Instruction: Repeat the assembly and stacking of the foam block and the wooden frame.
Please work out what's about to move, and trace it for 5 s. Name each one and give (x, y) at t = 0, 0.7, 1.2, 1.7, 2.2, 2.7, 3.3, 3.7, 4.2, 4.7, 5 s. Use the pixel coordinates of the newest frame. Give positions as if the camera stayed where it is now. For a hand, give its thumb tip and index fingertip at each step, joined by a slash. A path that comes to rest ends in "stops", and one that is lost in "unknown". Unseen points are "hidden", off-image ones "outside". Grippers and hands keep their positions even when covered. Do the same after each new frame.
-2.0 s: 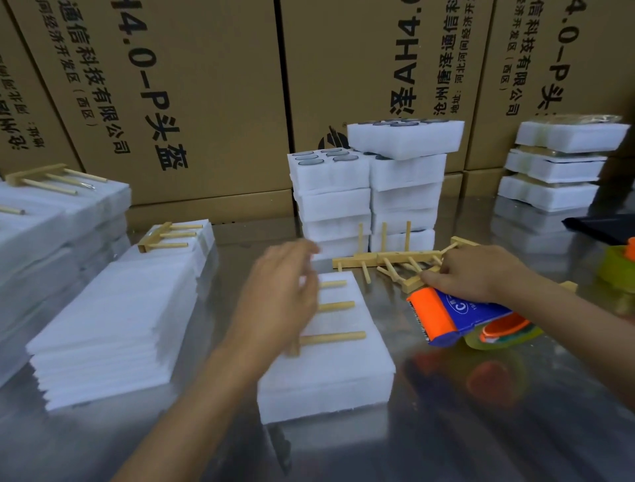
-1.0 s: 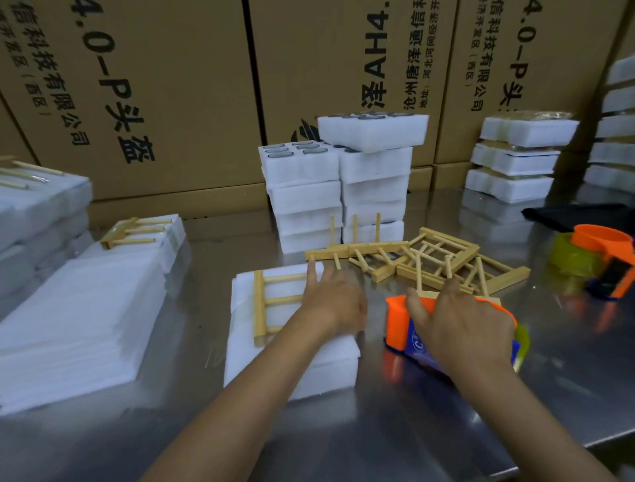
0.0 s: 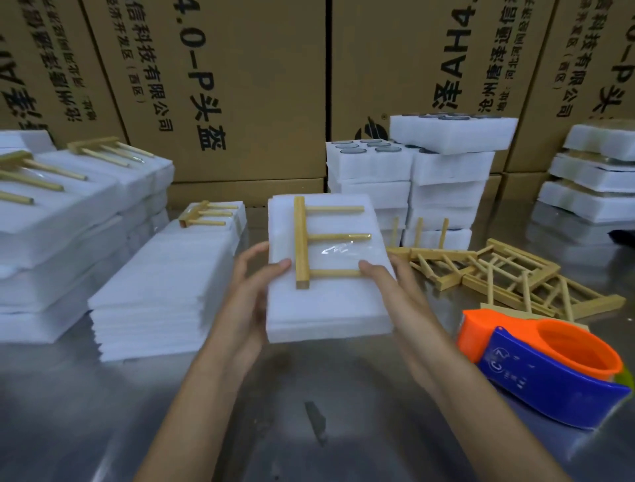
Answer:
foam package with taped wooden frame: (325, 266) (216, 188) (205, 200) stops
white foam block holding six glass cups: (369, 161) (369, 161) (369, 161) (362, 163) (314, 138) (320, 307) (342, 313) (345, 336) stops
thin white foam sheet: (164, 268) (164, 268) (164, 268) (164, 268) (164, 268) (164, 268) (164, 268) (134, 271) (146, 260) (302, 278) (313, 288)
left hand: (294, 264)/(278, 243) (268, 263)/(279, 261) (277, 265)/(283, 265) (275, 266)/(285, 261) (272, 264)/(285, 262) (302, 268)/(304, 254) (295, 264)/(287, 243) (216, 247)/(203, 231) (196, 241)/(191, 235) (374, 269)/(362, 253) (288, 256)/(262, 243)
right hand: (365, 262)/(366, 248) (235, 179)/(237, 178) (225, 186)/(233, 205) (343, 166)/(348, 147) (334, 179)/(320, 153) (320, 339)/(305, 302) (360, 292)/(352, 264) (361, 289)/(356, 266) (362, 289)/(359, 264) (363, 285)/(362, 266) (372, 271)/(367, 272)

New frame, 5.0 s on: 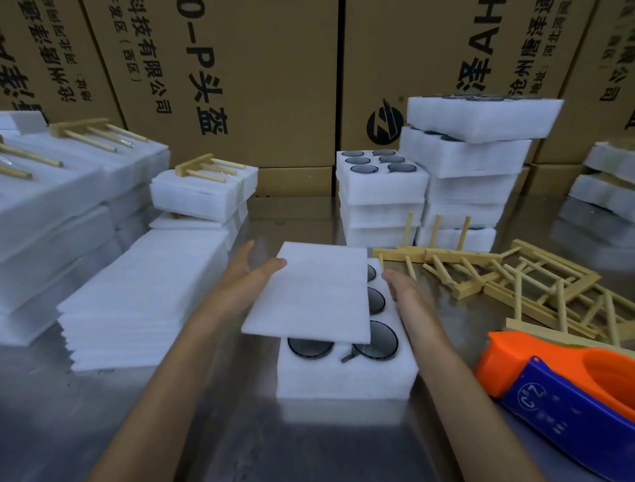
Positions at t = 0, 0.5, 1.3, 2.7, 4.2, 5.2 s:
orange and blue tape dispenser: (568, 393) (568, 393) (568, 393) (568, 393) (570, 393) (512, 274)
thin white foam sheet: (316, 291) (344, 295) (345, 295) (346, 311) stops
wooden frame with three pegs: (410, 258) (410, 258) (431, 219) (336, 295) (343, 288) (343, 288)
left hand: (286, 258)/(258, 240) (321, 285)/(318, 264) (320, 283)/(303, 260) (303, 266)/(294, 275) (480, 338)/(499, 310) (173, 210)/(176, 215)
right hand: (381, 277)/(376, 279) (409, 274)/(399, 279) (435, 236)/(444, 208) (373, 263)/(375, 275) (588, 345)/(594, 392) (452, 203)/(499, 246)

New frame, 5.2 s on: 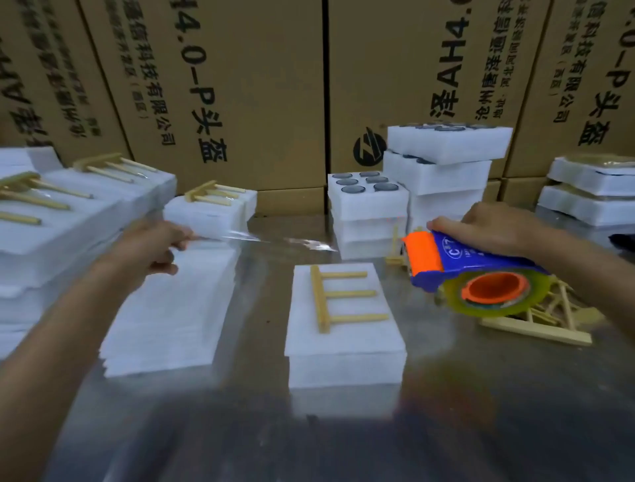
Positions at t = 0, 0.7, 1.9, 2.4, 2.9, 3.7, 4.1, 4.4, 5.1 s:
orange and blue tape dispenser: (474, 270) (471, 301) (479, 305) (507, 290) (495, 355) (509, 359) stops
white foam block holding six glass cups: (346, 353) (346, 353) (346, 353) (346, 353) (346, 353) (339, 343) (314, 299) (301, 306) (269, 239)
thin white foam sheet: (341, 308) (341, 308) (341, 308) (341, 308) (341, 308) (339, 300) (313, 268) (299, 271) (268, 216)
wooden frame with three pegs: (334, 296) (334, 296) (334, 296) (334, 296) (334, 296) (338, 286) (316, 254) (295, 259) (267, 209)
left hand: (194, 232)/(197, 236) (280, 313)/(275, 314) (416, 286)/(406, 294) (406, 292)/(408, 299) (406, 286)/(402, 303) (310, 281)/(320, 284) (290, 254)/(278, 236) (274, 263)/(281, 256) (257, 274)/(272, 273)
right hand: (425, 217)/(465, 249) (422, 265)/(461, 275) (429, 267)/(469, 265) (468, 251)/(527, 273) (477, 326)/(512, 327) (366, 285)/(371, 274) (343, 264)/(344, 250) (329, 278)/(336, 258) (289, 220)/(286, 223)

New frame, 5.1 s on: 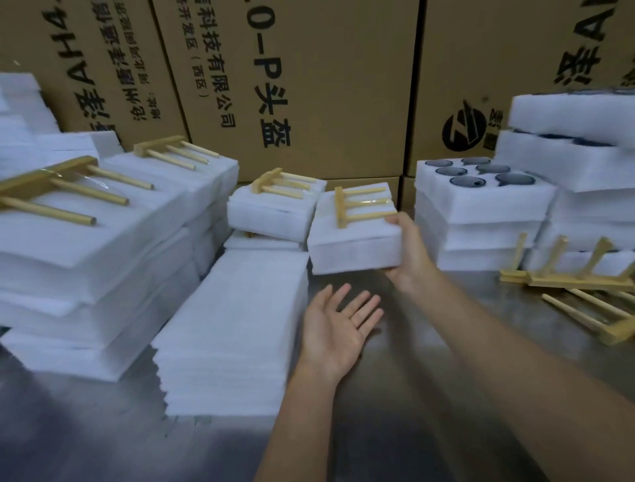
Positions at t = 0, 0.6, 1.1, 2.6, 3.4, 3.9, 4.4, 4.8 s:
white foam block holding six glass cups: (355, 244) (349, 258) stops
thin white foam sheet: (354, 214) (349, 233) stops
wooden frame with three pegs: (354, 205) (355, 226) stops
white foam block holding six glass cups: (481, 189) (492, 191) (464, 177) (465, 373) (480, 386) (502, 441) stops
thin white foam sheet: (236, 296) (236, 296) (236, 296) (236, 296) (236, 296) (233, 297) (361, 255) (476, 358)
left hand: (340, 288)/(356, 286) (345, 289)/(362, 287) (347, 288)/(365, 286) (405, 314)/(399, 295) (393, 302)/(396, 294) unknown
right hand: (383, 221)/(374, 223) (422, 189)/(411, 178) (480, 212)/(460, 180) (495, 453)/(462, 391) (480, 437)/(451, 388) (253, 362)/(255, 309) (437, 295)/(412, 262) (621, 457)/(554, 401)

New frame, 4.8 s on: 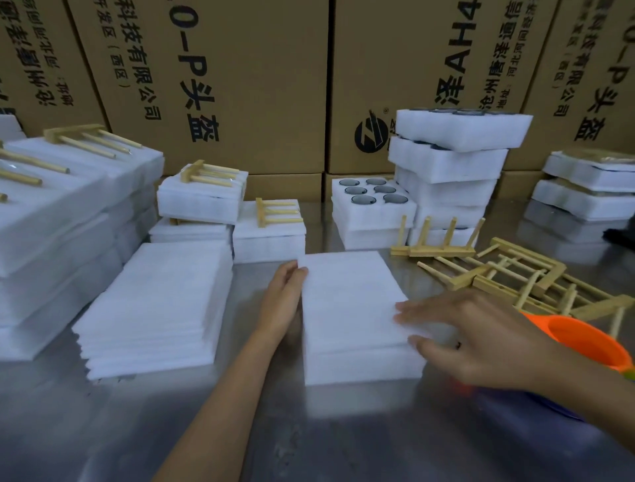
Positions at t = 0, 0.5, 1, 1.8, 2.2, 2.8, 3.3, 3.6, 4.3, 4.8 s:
orange and blue tape dispenser: (570, 358) (570, 358) (570, 358) (570, 358) (570, 358) (570, 358) (570, 358) (556, 361) (574, 363) (623, 359)
wooden frame with three pegs: (446, 244) (446, 241) (457, 230) (381, 280) (351, 272) (350, 291) (356, 293) stops
left hand: (303, 268)/(306, 263) (305, 267)/(305, 256) (304, 266)/(305, 255) (304, 265)/(305, 256) (304, 267)/(304, 257) (304, 265)/(305, 256) (327, 263)/(303, 245) (335, 270)/(311, 249) (456, 327)/(466, 324) (513, 299)/(516, 308)
right hand: (413, 336)/(390, 316) (426, 255)/(432, 236) (463, 220)/(450, 217) (386, 257)/(372, 269) (354, 279)/(366, 272) (351, 282)/(353, 283) (439, 278)/(434, 276) (528, 323)/(526, 336) (515, 328)/(555, 364) (601, 298)/(593, 343)

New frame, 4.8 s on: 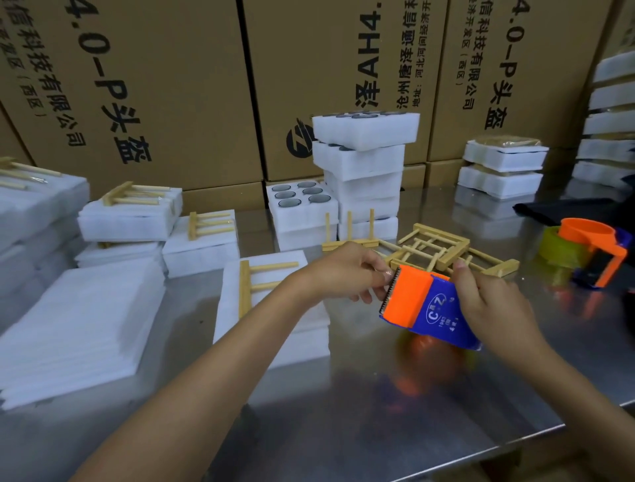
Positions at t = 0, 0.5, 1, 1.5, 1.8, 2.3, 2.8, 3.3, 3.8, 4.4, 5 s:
orange and blue tape dispenser: (437, 308) (410, 268) (394, 251) (388, 280) (384, 282) (385, 281) (405, 275) (411, 259) (434, 269) (409, 276) (418, 267)
left hand: (390, 274)/(392, 282) (351, 229)/(354, 242) (115, 200)/(117, 199) (190, 295)/(168, 289) (215, 313)/(212, 321) (295, 233)/(308, 226) (324, 260)/(323, 259) (325, 254)/(323, 265) (350, 258)/(348, 265) (360, 273)/(359, 276) (358, 267)/(362, 274)
right hand: (456, 264)/(458, 302) (410, 215)/(411, 256) (352, 201)/(377, 223) (344, 250)/(375, 255) (339, 251)/(370, 255) (342, 249)/(375, 255) (361, 241)/(388, 249) (367, 229)/(387, 235) (386, 234)/(420, 237) (371, 242)/(397, 248) (395, 237)/(430, 259)

